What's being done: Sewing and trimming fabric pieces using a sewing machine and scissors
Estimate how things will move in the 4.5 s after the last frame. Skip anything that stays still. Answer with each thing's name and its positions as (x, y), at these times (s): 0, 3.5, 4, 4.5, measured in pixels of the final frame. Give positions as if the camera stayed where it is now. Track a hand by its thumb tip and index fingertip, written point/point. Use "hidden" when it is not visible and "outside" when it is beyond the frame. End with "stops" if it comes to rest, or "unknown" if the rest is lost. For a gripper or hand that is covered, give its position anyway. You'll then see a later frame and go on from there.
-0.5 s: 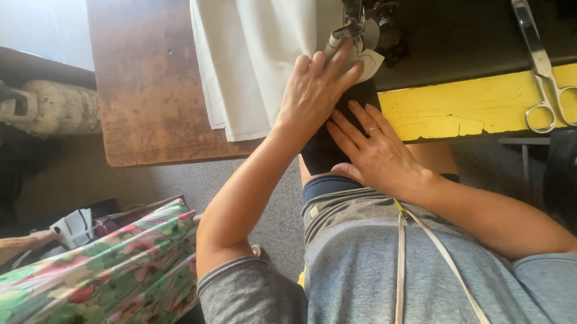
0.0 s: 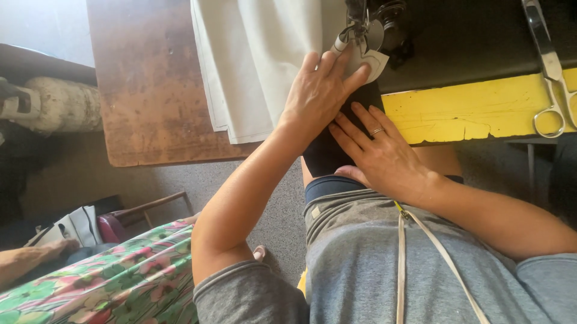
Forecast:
off-white fabric piece: (270, 61) (264, 57) (262, 50) (256, 38)
black fabric piece: (332, 142) (346, 123) (343, 117) (334, 113)
left hand: (344, 79)/(362, 66) (344, 59)/(347, 55) (339, 58)/(355, 47) (342, 54)/(343, 62)

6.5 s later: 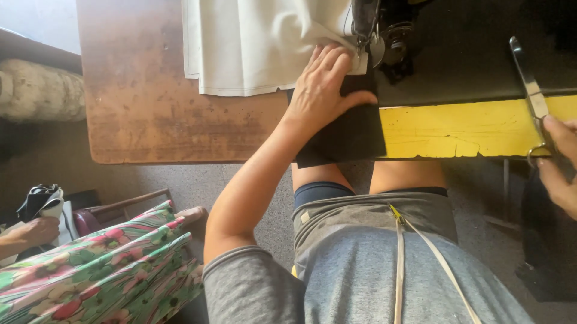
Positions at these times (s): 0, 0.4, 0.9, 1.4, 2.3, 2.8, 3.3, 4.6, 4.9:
large metal scissors: (538, 106) (515, 120) (466, 73) (455, 54) (455, 48) (454, 55) (517, 23) hidden hidden
black fabric piece: (344, 128) (345, 118) (348, 116) (346, 116) (345, 117) (343, 119) stops
left hand: (374, 88)/(346, 71) (361, 78)/(361, 66) (362, 72)/(362, 65) (358, 73)/(360, 66) (357, 75)/(358, 69) (357, 77)/(359, 69) (358, 75)/(357, 65) (347, 77)/(361, 71) (340, 76)/(361, 71)
right hand: (539, 155)/(542, 120) (546, 157)/(530, 119) (490, 92)/(473, 90) (476, 71)/(462, 73) (472, 71)/(464, 67) (467, 85)/(465, 73) (489, 92)/(505, 61) unknown

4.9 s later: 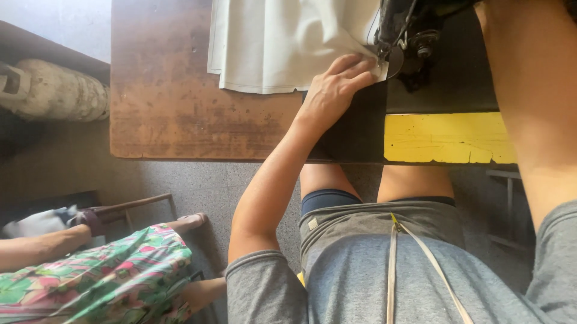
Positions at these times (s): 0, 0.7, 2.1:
right hand: (444, 2)/(440, 11) (423, 91)/(423, 88) (421, 113)/(424, 110)

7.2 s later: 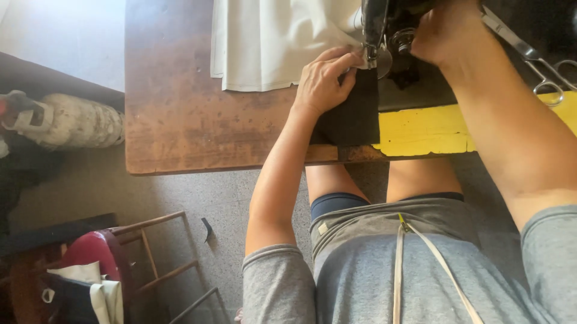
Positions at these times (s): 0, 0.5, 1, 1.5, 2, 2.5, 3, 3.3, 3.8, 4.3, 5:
large metal scissors: (527, 51) (527, 51) (527, 104) (448, 97) (455, 82) (438, 69) (434, 74) (429, 79) (426, 78) (436, 85) (449, 96)
off-white fabric piece: (281, 39) (281, 38) (278, 40) (280, 32) (285, 28) (285, 27) (283, 28) (285, 27) (287, 25) (288, 28) (293, 27)
left hand: (350, 70)/(361, 62) (355, 66)/(359, 65) (359, 63)/(359, 61) (362, 72)/(360, 64) (368, 77)/(366, 68) (367, 76)/(365, 73) (366, 77)/(366, 73) (369, 76)/(368, 73) (369, 76)/(370, 72) stops
right hand: (430, 34)/(436, 39) (462, 28)/(464, 10) (552, 155)/(541, 133) (462, 125)/(451, 131) (459, 110)/(450, 130) (443, 92)/(437, 118) (442, 94)/(431, 124) (435, 98)/(424, 126) (436, 92)/(424, 123) (428, 112)/(431, 124) (435, 126)/(451, 130)

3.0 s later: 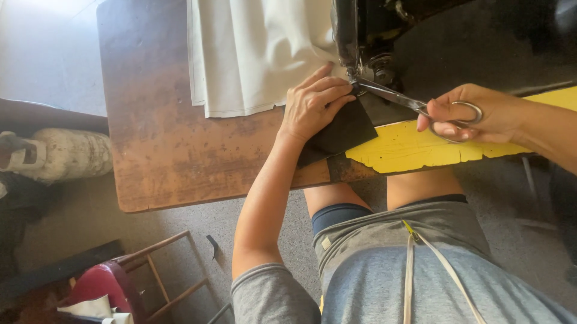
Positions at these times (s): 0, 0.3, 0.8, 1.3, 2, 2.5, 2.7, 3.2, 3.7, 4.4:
large metal scissors: (415, 105) (410, 111) (407, 107) (419, 107) (435, 113) (531, 81) (570, 68) stops
off-white fabric piece: (260, 54) (262, 54) (263, 51) (264, 54) (269, 53) (270, 47) (274, 43) (280, 69) (281, 80) (284, 98)
black fabric piece: (343, 131) (345, 130) (346, 125) (346, 125) (344, 129) (326, 123) (326, 123) (342, 148) (343, 159) (345, 161)
left hand: (350, 94)/(349, 90) (352, 93)/(351, 89) (353, 92)/(353, 88) (353, 90)/(354, 85) (355, 94)/(356, 86) (272, 93)/(287, 82) (284, 89)/(290, 80) (338, 127)/(342, 124) (350, 132)/(340, 131) (341, 145)/(349, 144)
right hand: (429, 104)/(422, 132) (422, 109)/(415, 136) (422, 103)/(415, 133) (417, 122)/(423, 132) (426, 135)/(443, 136) unknown

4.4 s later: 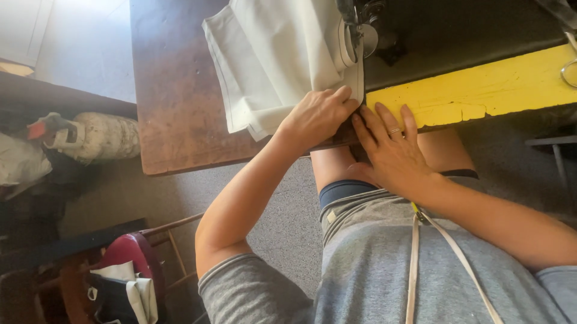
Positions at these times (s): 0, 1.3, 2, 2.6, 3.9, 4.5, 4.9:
off-white fabric piece: (285, 63) (289, 64) (294, 76) (291, 75) stops
black fabric piece: (346, 131) (322, 125) (340, 131) (355, 136) (343, 148) (341, 154) (340, 155)
left hand: (340, 111)/(348, 110) (288, 136)/(291, 119) (340, 140)/(338, 136) (331, 140)/(345, 120) (333, 145)/(357, 127) stops
right hand: (349, 166)/(354, 118) (357, 143)/(360, 118) (369, 138)/(367, 117) (372, 130)/(366, 113) (369, 143)/(367, 133) (373, 148)/(367, 134) (372, 142)/(365, 122)

